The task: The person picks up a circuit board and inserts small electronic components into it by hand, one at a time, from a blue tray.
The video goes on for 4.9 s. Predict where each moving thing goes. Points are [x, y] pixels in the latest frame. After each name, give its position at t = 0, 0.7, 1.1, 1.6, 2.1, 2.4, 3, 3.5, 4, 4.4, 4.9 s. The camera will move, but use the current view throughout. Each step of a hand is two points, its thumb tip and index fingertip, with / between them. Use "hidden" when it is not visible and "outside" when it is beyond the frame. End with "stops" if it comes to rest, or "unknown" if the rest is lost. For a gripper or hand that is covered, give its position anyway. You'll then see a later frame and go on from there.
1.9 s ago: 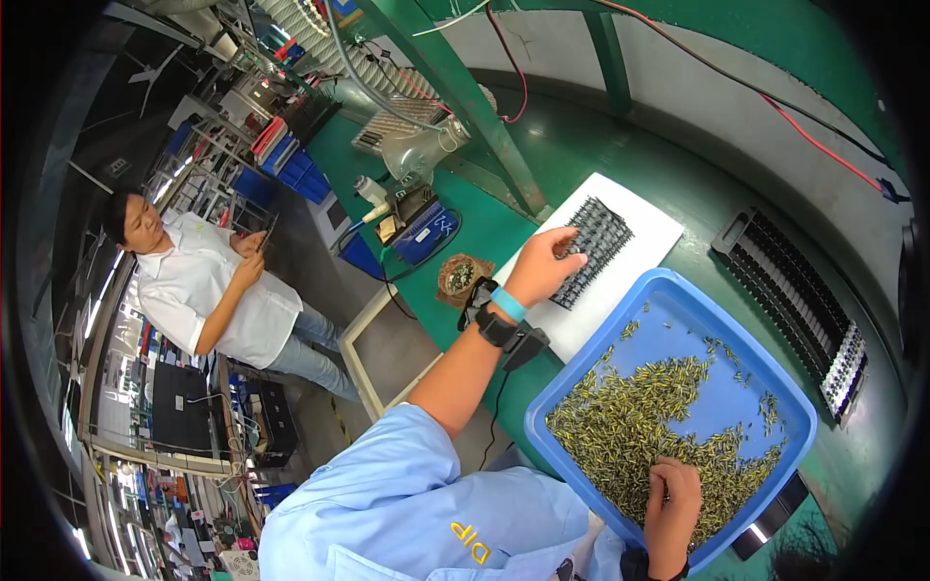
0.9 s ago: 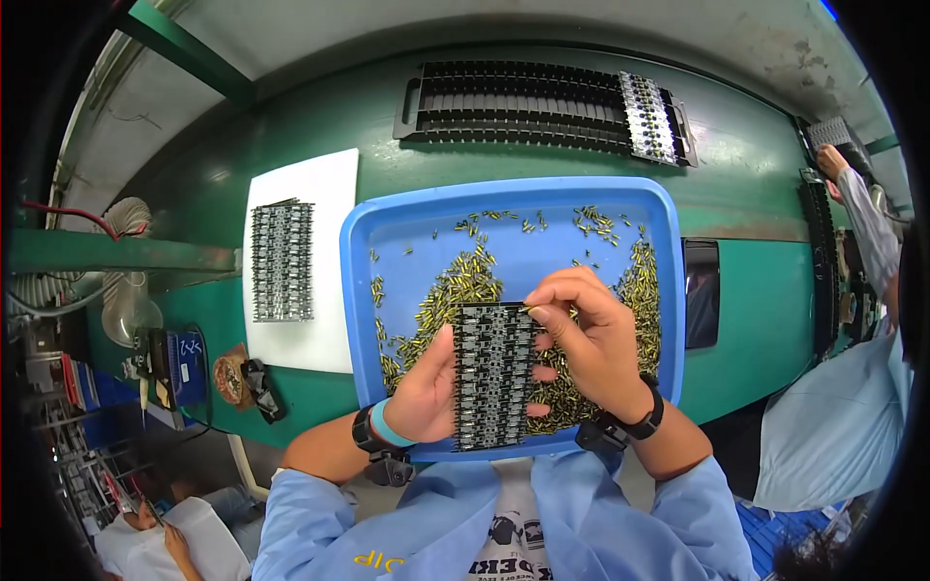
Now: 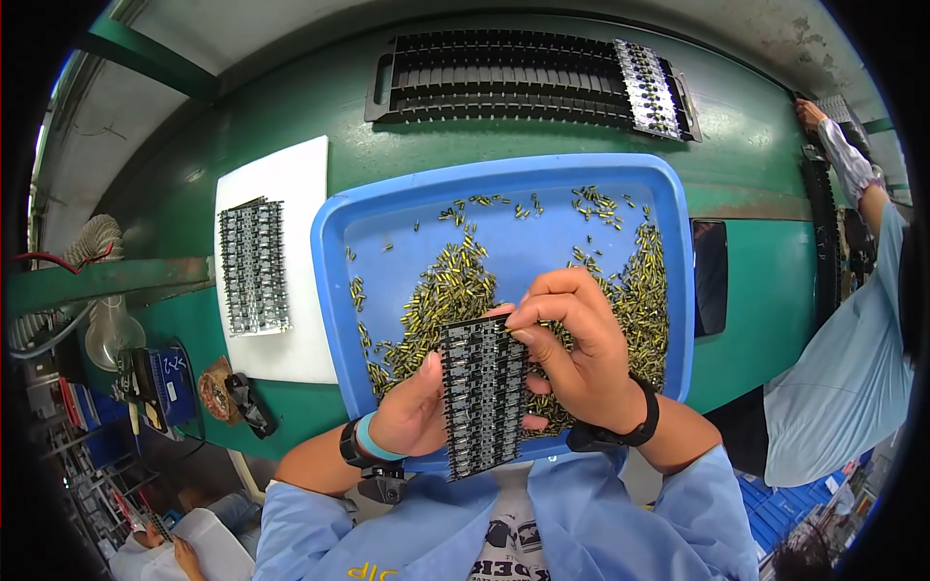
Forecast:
black circuit board panel: [484, 397] [487, 403] [486, 406] [483, 407] [482, 408] [480, 408] [478, 410] [481, 408] [475, 406] [436, 386] [427, 383]
left hand: [421, 339]/[515, 319] [438, 352]/[525, 337] [436, 348]/[530, 351] [438, 346]/[531, 360] [435, 344]/[533, 359] [435, 342]/[532, 359] [443, 343]/[532, 364] [449, 347]/[531, 354] [440, 342]/[528, 352] [373, 317]/[465, 298] [368, 318]/[443, 296]
right hand: [523, 326]/[515, 319] [515, 337]/[515, 321] [516, 336]/[511, 323] [521, 334]/[514, 328] [528, 340]/[519, 332] [530, 348]/[518, 332] [528, 367]/[512, 340] [518, 346]/[508, 330] [513, 340]/[499, 324] [515, 370]/[512, 348] [510, 317]/[500, 303]

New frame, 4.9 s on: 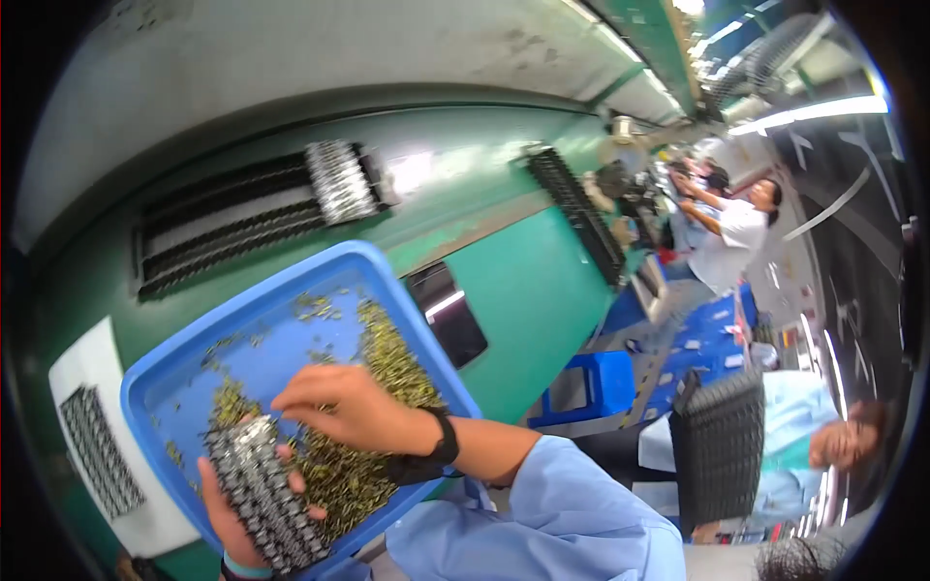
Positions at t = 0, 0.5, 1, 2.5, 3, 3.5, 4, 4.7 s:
black circuit board panel: [264, 494] [293, 486] [297, 490] [299, 492] [300, 495] [294, 492] [284, 488] [274, 473]
left hand: [195, 453]/[243, 417] [230, 442]/[290, 407] [233, 448]/[307, 424] [247, 448]/[305, 418] [243, 444]/[316, 429] [237, 442]/[311, 424] [219, 430]/[283, 402] [195, 446]/[249, 392]
right hand: [293, 415]/[281, 407] [313, 418]/[301, 406] [307, 434]/[293, 428] [330, 469]/[292, 440] [328, 445]/[293, 436] [317, 453]/[286, 437] [311, 440]/[281, 417] [325, 516]/[278, 499]

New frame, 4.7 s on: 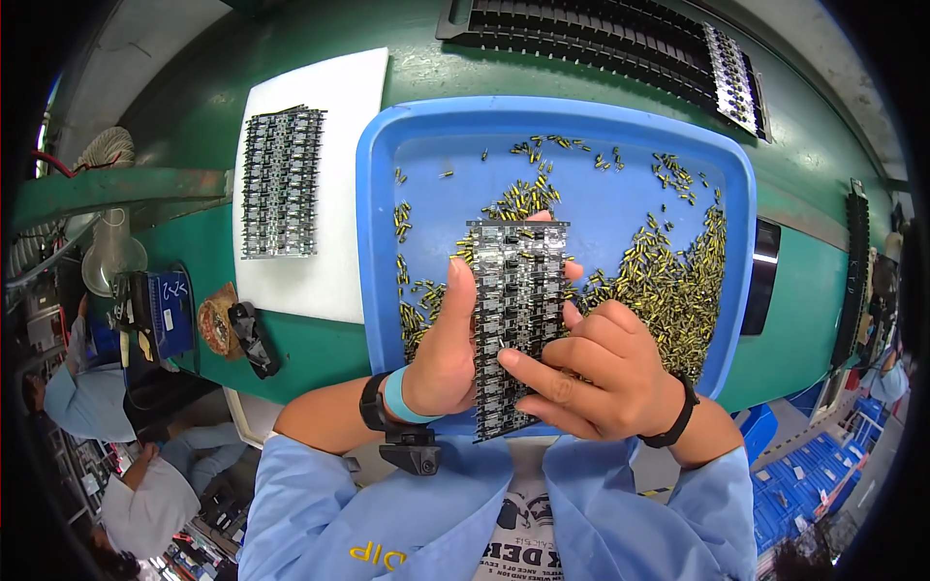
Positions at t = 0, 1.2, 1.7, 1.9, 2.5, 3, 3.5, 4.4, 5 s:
black circuit board panel: [517, 325] [527, 348] [517, 339] [523, 336] [524, 339] [527, 345] [530, 351] stops
small black and yellow capacitor: hidden hidden hidden hidden [598, 285] [601, 284] [559, 311] hidden hidden
left hand: [436, 245]/[534, 217] [510, 284]/[576, 263] [444, 244]/[560, 234] [451, 249]/[556, 236] [461, 254]/[560, 239] unknown
right hand: [530, 399]/[505, 360] [527, 371]/[549, 360] [572, 327]/[571, 318] [578, 323]/[580, 317] [610, 292]/[608, 278] [611, 288]/[603, 271] [574, 313]/[568, 303] [579, 361]/[561, 328] [573, 361]/[559, 322]

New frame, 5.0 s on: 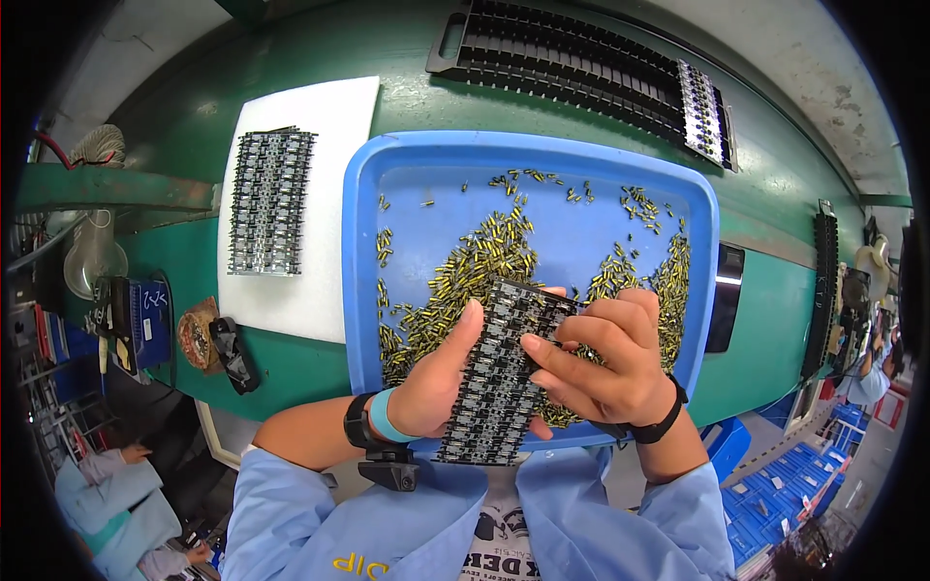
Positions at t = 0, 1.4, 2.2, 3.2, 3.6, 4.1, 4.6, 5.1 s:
black circuit board panel: [504, 373] [487, 341] [503, 362] [502, 361] [499, 361] [487, 346] [488, 341] [491, 338]
small black and yellow capacitor: hidden [562, 309] [519, 340] hidden hidden hidden hidden hidden
left hand: [466, 288]/[556, 297] [425, 261]/[519, 248] [459, 283]/[541, 272] [464, 282]/[547, 271] [452, 281]/[542, 271] [414, 268]/[523, 251] [428, 269]/[530, 271] [428, 265]/[528, 268]
right hand: [543, 379]/[530, 343] [574, 316]/[566, 304] [529, 351]/[521, 332] [540, 362]/[514, 340] [537, 363]/[511, 345] [574, 315]/[575, 298] [562, 327]/[567, 314] [564, 314]/[575, 302]

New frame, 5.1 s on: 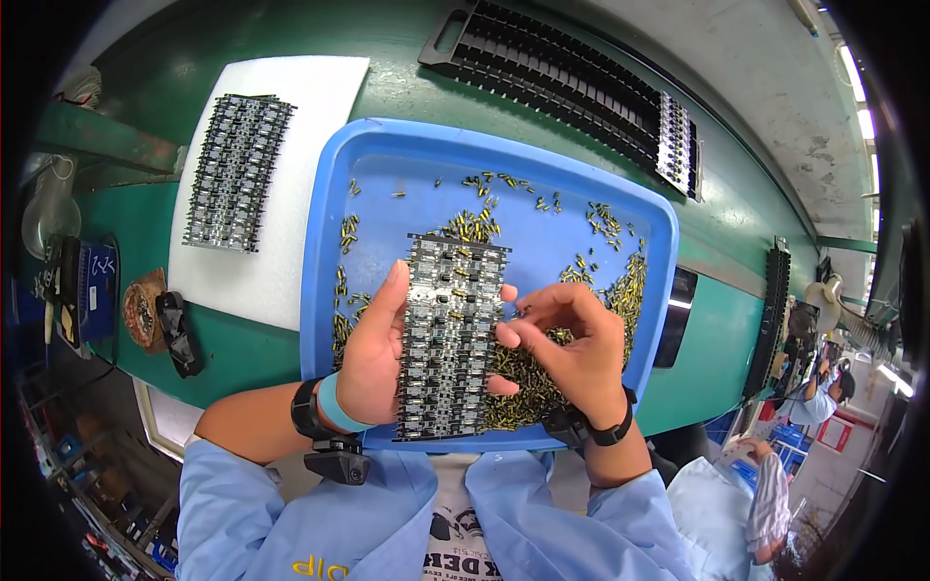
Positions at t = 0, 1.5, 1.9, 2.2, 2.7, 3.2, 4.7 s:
black circuit board panel: [450, 337] [452, 345] [459, 353] [459, 356] [458, 355] [455, 353] [444, 335]
small black and yellow capacitor: [516, 315] [527, 319] [475, 355] hidden hidden hidden hidden
left hand: [393, 257]/[493, 270] [397, 263]/[495, 277] [423, 276]/[512, 299] [433, 281]/[516, 306] [433, 280]/[516, 305] [419, 266]/[508, 288] [397, 251]/[489, 268]
right hand: [520, 319]/[532, 308] [527, 327]/[532, 314] [489, 360]/[485, 349] [486, 363]/[480, 354] [486, 364]/[474, 350] [494, 369]/[466, 349] [537, 324]/[560, 286]

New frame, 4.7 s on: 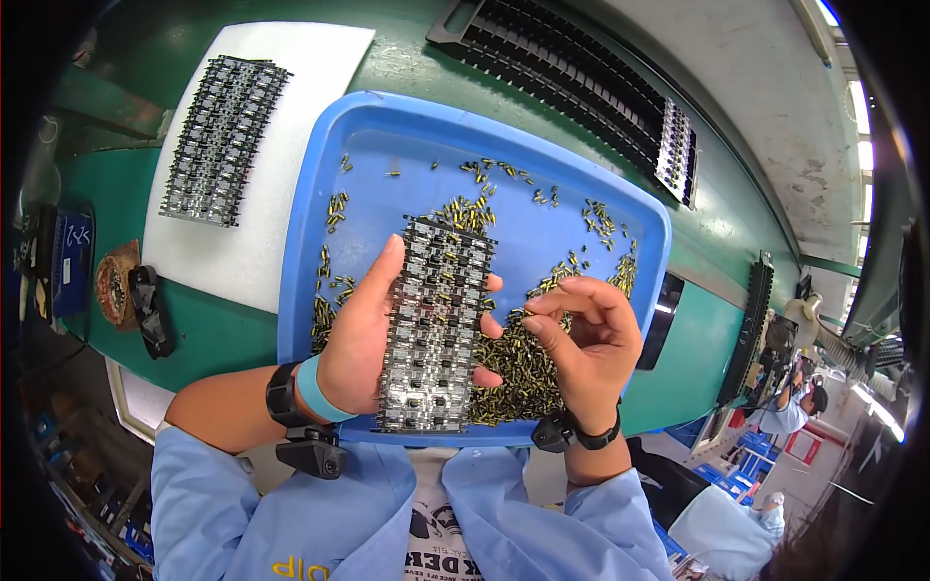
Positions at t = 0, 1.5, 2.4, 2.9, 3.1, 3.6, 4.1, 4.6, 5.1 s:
black circuit board panel: [434, 325] [449, 346] [444, 339] [435, 322] [436, 324] [437, 323] [433, 319] [440, 323] [440, 324]
small black and yellow capacitor: hidden hidden hidden hidden hidden [517, 317] [516, 317] [452, 351] hidden
left hand: [391, 233]/[485, 258] [426, 262]/[503, 291] [414, 247]/[500, 275] [381, 235]/[485, 249] [378, 233]/[482, 245] [379, 232]/[482, 249] [373, 231]/[476, 244] [394, 240]/[479, 249] [398, 242]/[481, 255]
right hand: [529, 319]/[556, 282] [472, 378]/[474, 381] [466, 378]/[449, 362] [528, 332]/[544, 308] [533, 322]/[534, 304] [528, 325]/[524, 312] [524, 322]/[523, 313] [463, 355]/[459, 343] [460, 360]/[452, 353]

